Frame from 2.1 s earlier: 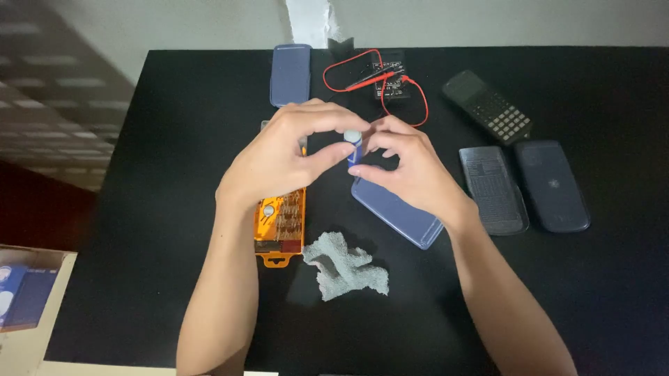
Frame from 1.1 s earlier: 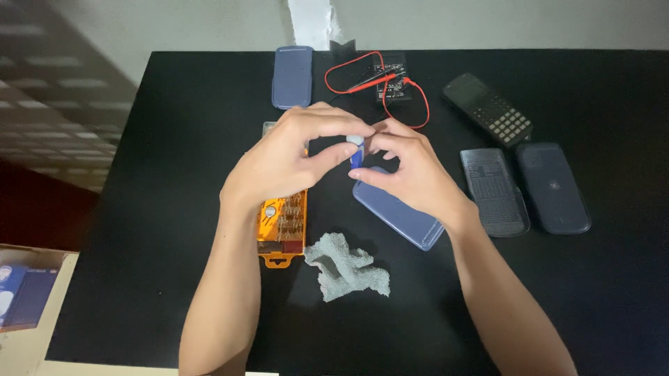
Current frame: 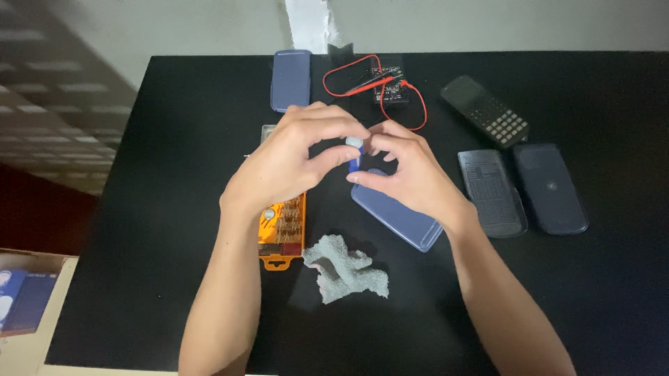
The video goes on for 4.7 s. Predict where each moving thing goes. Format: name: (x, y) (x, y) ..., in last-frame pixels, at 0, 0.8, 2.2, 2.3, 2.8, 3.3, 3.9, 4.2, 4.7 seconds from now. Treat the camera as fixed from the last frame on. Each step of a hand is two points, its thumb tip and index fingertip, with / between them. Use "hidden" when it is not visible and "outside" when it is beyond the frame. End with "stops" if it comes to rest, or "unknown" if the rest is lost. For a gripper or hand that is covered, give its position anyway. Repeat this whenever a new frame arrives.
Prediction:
left hand: (356, 151)/(367, 149) (355, 147)/(370, 144) (366, 156)/(349, 149) (368, 156)/(347, 149) (359, 151)/(369, 147) (374, 156)/(344, 149) (359, 154)/(369, 150) (369, 155)/(350, 149) (358, 150)/(370, 150)

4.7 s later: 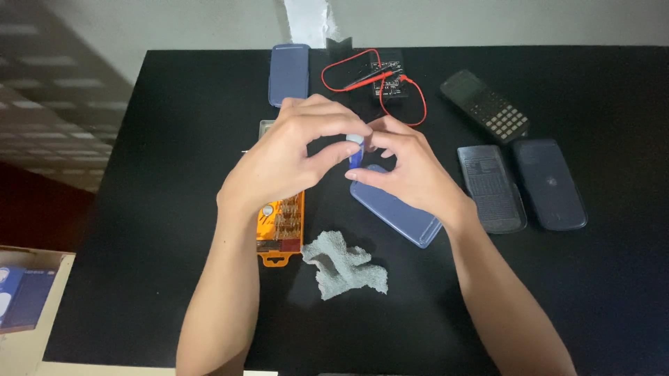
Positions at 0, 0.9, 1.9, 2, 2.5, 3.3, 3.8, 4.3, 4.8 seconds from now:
left hand: (357, 145)/(369, 145) (356, 154)/(366, 135) (362, 152)/(372, 132) (357, 147)/(368, 135) (370, 153)/(358, 142) (367, 150)/(346, 144) (358, 149)/(366, 140) (365, 150)/(341, 146) (354, 147)/(365, 145)

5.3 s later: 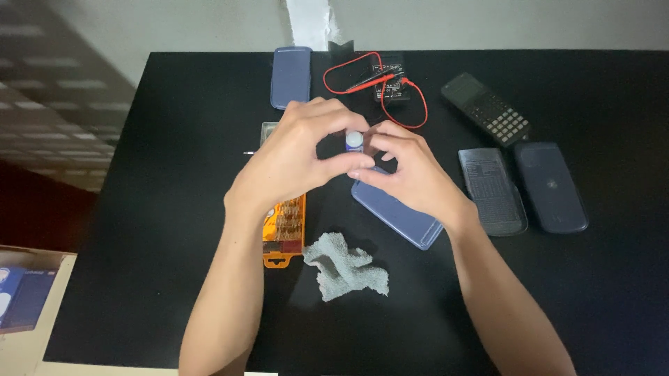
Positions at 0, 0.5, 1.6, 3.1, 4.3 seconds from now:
blue and gray screwdriver: (354, 151) (354, 162) (356, 166) (358, 164) (358, 155)
left hand: (371, 161)/(364, 140) (357, 153)/(364, 144) (371, 158)/(350, 147) (366, 153)/(366, 144) (368, 143)/(372, 119)
right hand: (352, 173)/(362, 166) (352, 177)/(359, 159) (352, 176)/(361, 162) (355, 176)/(359, 156) (371, 147)/(369, 148)

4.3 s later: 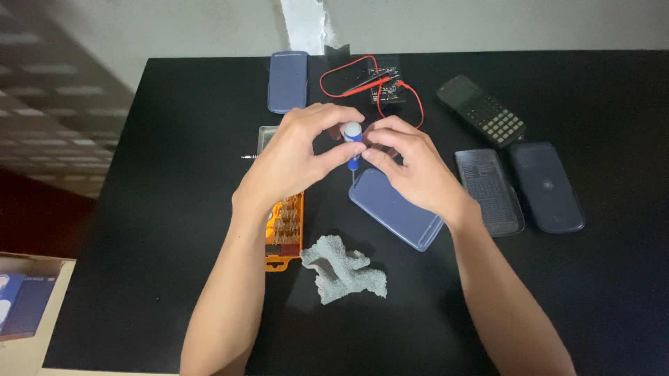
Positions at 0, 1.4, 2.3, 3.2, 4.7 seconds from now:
blue and gray screwdriver: (353, 158) (319, 120) (296, 103) (330, 122) (322, 118)
left hand: (363, 147)/(366, 123) (301, 85)/(302, 66) (242, 59)/(254, 51) (308, 82)/(311, 75) (295, 73)/(299, 67)
right hand: (366, 150)/(364, 151) (389, 129)/(380, 124) (366, 159)/(362, 153) (460, 151)/(455, 144) (399, 247)/(389, 173)

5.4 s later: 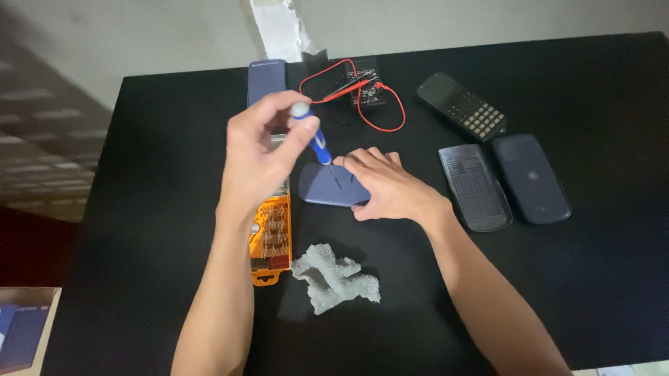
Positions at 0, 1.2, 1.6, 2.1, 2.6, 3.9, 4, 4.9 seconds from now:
blue and gray screwdriver: (319, 146) (339, 158) (347, 168) (346, 161) (345, 170) (344, 173) (345, 173) (346, 161)
left hand: (315, 120)/(311, 100) (340, 137)/(339, 120) (353, 157)/(350, 146) (361, 164)/(350, 151) (341, 158)/(359, 148) (363, 162)/(344, 146) (366, 161)/(343, 142) (371, 171)/(335, 143)
right hand: (356, 214)/(338, 165) (360, 214)/(343, 173) (358, 204)/(349, 159) (342, 180)/(354, 165) (367, 209)/(355, 166) (379, 208)/(368, 175) (378, 208)/(362, 172) (340, 183)/(356, 169)

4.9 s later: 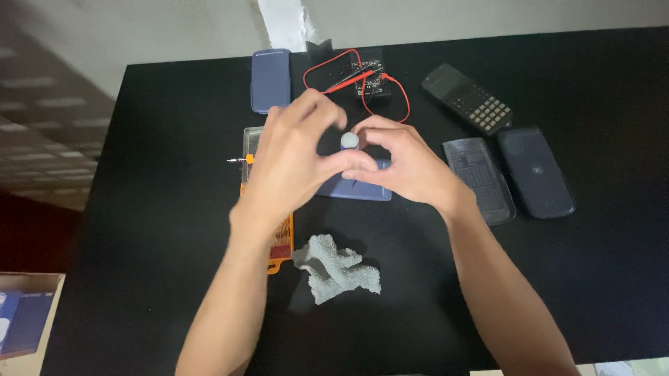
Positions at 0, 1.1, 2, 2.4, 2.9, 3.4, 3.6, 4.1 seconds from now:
left hand: (376, 163)/(340, 134) (359, 156)/(344, 150) (360, 153)/(350, 149) (351, 153)/(364, 146) (361, 151)/(348, 144) (349, 150)/(362, 140) (359, 154)/(353, 144) (352, 153)/(367, 146)
right hand: (344, 174)/(360, 161) (343, 178)/(356, 158) (345, 175)/(364, 157) (345, 176)/(356, 153) (346, 175)/(367, 160) (347, 178)/(355, 151) (346, 176)/(354, 154) (347, 178)/(346, 154)

